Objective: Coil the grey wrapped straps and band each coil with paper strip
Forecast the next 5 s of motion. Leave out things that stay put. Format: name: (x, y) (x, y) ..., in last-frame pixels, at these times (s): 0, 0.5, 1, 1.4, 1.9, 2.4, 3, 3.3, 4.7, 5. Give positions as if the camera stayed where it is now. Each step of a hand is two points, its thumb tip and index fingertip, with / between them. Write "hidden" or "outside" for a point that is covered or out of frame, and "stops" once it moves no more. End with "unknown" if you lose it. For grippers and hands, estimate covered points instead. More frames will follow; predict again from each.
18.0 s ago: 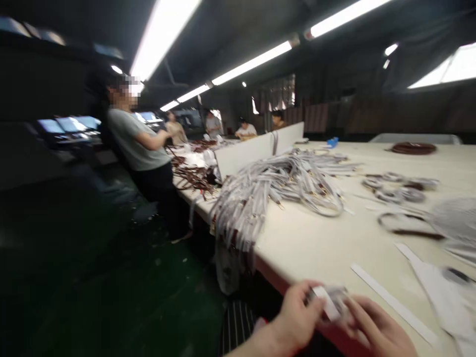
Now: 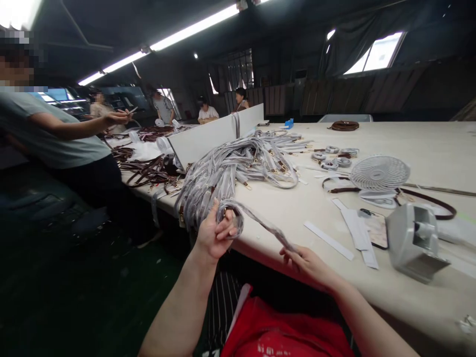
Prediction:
grey wrapped strap with gold clasps: (231, 218) (260, 216) (269, 244) (260, 251) (270, 242) (260, 249) (278, 273) (279, 262) hidden hidden
white paper strip: (329, 240) (329, 240) (329, 240) (329, 240) (329, 240) (329, 240) (329, 240) (329, 240) (321, 233) (322, 235)
left hand: (219, 201)/(232, 216) (274, 226)/(266, 220) (279, 249)/(265, 258) (261, 231)/(266, 255) (260, 221)/(270, 232) (274, 236)/(271, 234) (283, 254)/(276, 255) (280, 244)/(280, 242) (291, 298)/(297, 307) unknown
right hand: (285, 251)/(281, 258) (283, 224)/(282, 237) (286, 242)/(288, 255) (277, 243)/(274, 255) (277, 237)/(268, 237) (276, 246)/(272, 258) (279, 264)/(283, 272) (278, 257)/(278, 254) (320, 247)/(318, 240) (326, 238)/(323, 242)

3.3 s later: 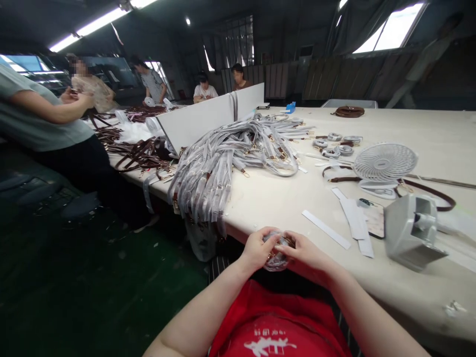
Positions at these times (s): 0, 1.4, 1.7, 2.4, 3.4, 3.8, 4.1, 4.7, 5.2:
grey wrapped strap with gold clasps: (276, 251) hidden hidden hidden (284, 313) (289, 316) (293, 318) (288, 313) (291, 316)
white paper strip: (326, 229) (320, 223) (320, 224) (336, 207) (300, 255) (283, 277) (292, 286) (287, 277) (289, 282)
left hand: (278, 234)/(278, 231) (287, 285)/(292, 293) unknown
right hand: (275, 246)/(275, 243) (318, 236)/(316, 230) (324, 228)/(320, 231) (342, 211)/(334, 219) (290, 296)/(288, 298) (293, 287)/(294, 284) (289, 266)/(291, 281) (291, 277)/(289, 284) (287, 291)/(295, 290)

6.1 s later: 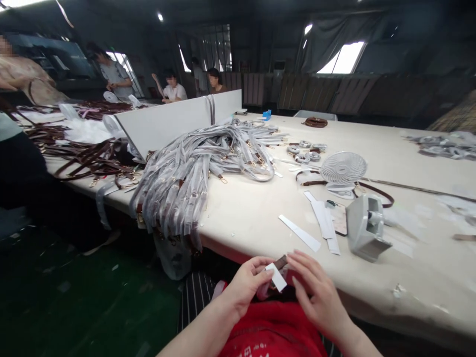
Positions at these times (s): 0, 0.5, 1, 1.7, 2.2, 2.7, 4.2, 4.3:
grey wrapped strap with gold clasps: (271, 279) (270, 276) (270, 273) (271, 270) (269, 272) (268, 261) (272, 282) (270, 282)
white paper strip: (276, 277) (275, 274) (274, 272) (275, 271) (271, 272) (265, 257) (269, 280) (269, 281)
right hand: (301, 280)/(289, 261) (382, 230)/(370, 235) (374, 248)/(370, 254) (288, 276)/(287, 287) (275, 276)/(283, 292) (278, 283)/(270, 289) (276, 263)/(276, 277) (273, 270)/(274, 278)

